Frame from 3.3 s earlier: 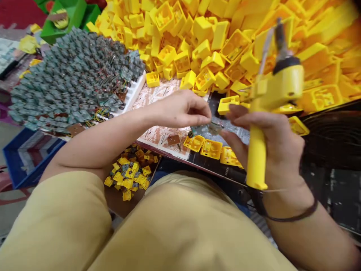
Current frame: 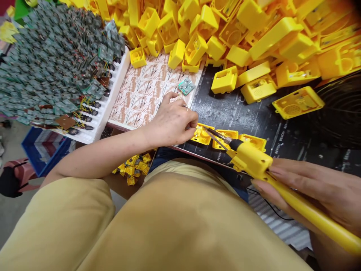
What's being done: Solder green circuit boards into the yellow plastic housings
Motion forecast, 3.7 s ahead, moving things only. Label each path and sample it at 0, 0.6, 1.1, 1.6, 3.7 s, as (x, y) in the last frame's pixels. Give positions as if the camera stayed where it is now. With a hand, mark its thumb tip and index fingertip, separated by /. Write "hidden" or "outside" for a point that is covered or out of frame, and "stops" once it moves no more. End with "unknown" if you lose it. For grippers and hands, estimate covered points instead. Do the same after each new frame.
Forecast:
yellow soldering gun: (253, 160) (272, 140) (288, 122) (259, 120) (244, 158)
yellow plastic housing: (201, 135) (204, 134) (205, 138) (177, 137) (177, 137)
yellow plastic housing: (225, 139) (225, 139) (225, 139) (209, 133) (211, 130)
yellow plastic housing: (253, 143) (253, 143) (253, 143) (226, 142) (240, 139)
left hand: (191, 126)/(189, 131) (192, 126)/(189, 131) (203, 142)/(216, 124) (178, 91)/(187, 80) (204, 115)/(199, 123)

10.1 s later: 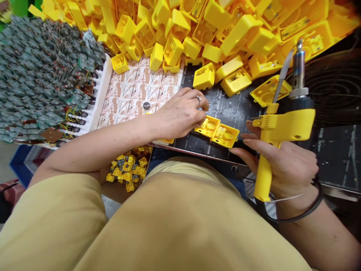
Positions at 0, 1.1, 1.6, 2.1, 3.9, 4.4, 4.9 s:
yellow soldering gun: (285, 126) hidden hidden (264, 153) hidden hidden (315, 136)
yellow plastic housing: (226, 136) (226, 136) (226, 136) (226, 136) (226, 136) (226, 136) (240, 133)
left hand: (200, 121)/(195, 125) (196, 124)/(194, 127) (196, 119)/(194, 121) (195, 120)/(192, 126) (195, 119)/(190, 126) (191, 134)/(208, 122) unknown

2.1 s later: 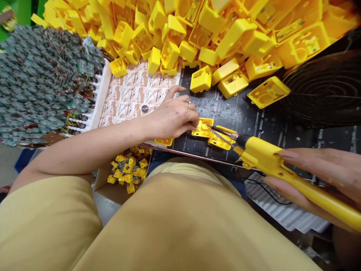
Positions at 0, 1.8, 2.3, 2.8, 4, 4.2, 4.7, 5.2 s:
yellow soldering gun: (262, 156) hidden hidden (312, 138) (246, 115) (239, 114) (204, 118) (198, 117)
yellow plastic housing: (222, 138) (222, 138) (222, 138) (237, 136) (207, 136) (206, 138) (191, 141) hidden
left hand: (193, 123)/(191, 129) (193, 121)/(189, 129) (190, 137)/(207, 124) unknown

